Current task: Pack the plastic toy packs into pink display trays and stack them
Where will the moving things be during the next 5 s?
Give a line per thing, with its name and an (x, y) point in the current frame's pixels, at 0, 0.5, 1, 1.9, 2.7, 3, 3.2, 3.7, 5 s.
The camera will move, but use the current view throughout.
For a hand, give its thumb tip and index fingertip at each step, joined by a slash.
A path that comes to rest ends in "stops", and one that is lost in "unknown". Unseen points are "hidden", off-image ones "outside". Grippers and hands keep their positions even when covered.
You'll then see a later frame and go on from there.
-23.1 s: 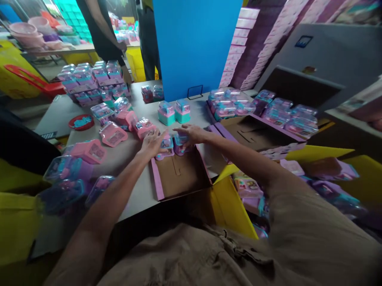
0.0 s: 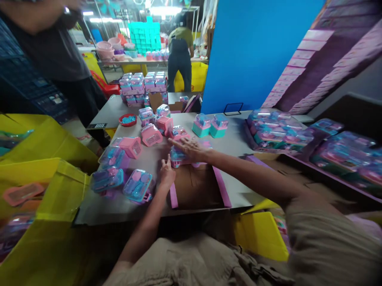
pink cardboard display tray: (197, 184) (195, 183) (192, 184) (195, 184) (191, 184) (191, 182) (189, 182) stops
left hand: (168, 169)/(170, 156) (168, 166)/(170, 157) (173, 163)/(162, 146) (184, 158)/(177, 140) (204, 154)/(209, 139) (201, 153)/(206, 139) (202, 153)/(207, 139) (204, 154)/(208, 140) (207, 154)/(209, 139)
right hand: (184, 162)/(173, 143) (183, 155)/(171, 141) (195, 159)/(186, 134) (213, 148)/(215, 138) (214, 164)/(211, 160) (212, 160)/(210, 159) (212, 155)/(211, 156) (211, 154)/(210, 153) (209, 158)/(207, 158)

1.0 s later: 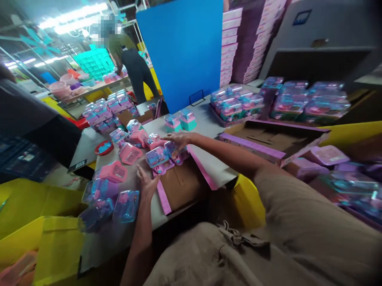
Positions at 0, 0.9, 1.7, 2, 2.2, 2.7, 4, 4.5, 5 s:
left hand: (158, 171)/(141, 159) (165, 161)/(151, 149) (181, 150)/(179, 135) (178, 150)/(176, 136) (179, 150)/(178, 136) (180, 150)/(178, 136) (183, 149)/(179, 135) (207, 171)/(199, 173) (202, 173)/(201, 171)
right hand: (174, 158)/(158, 140) (186, 142)/(186, 132) (195, 154)/(192, 152) (192, 152)/(191, 151) (190, 147)/(191, 148) (190, 147)/(189, 146) (189, 152)/(188, 152) unknown

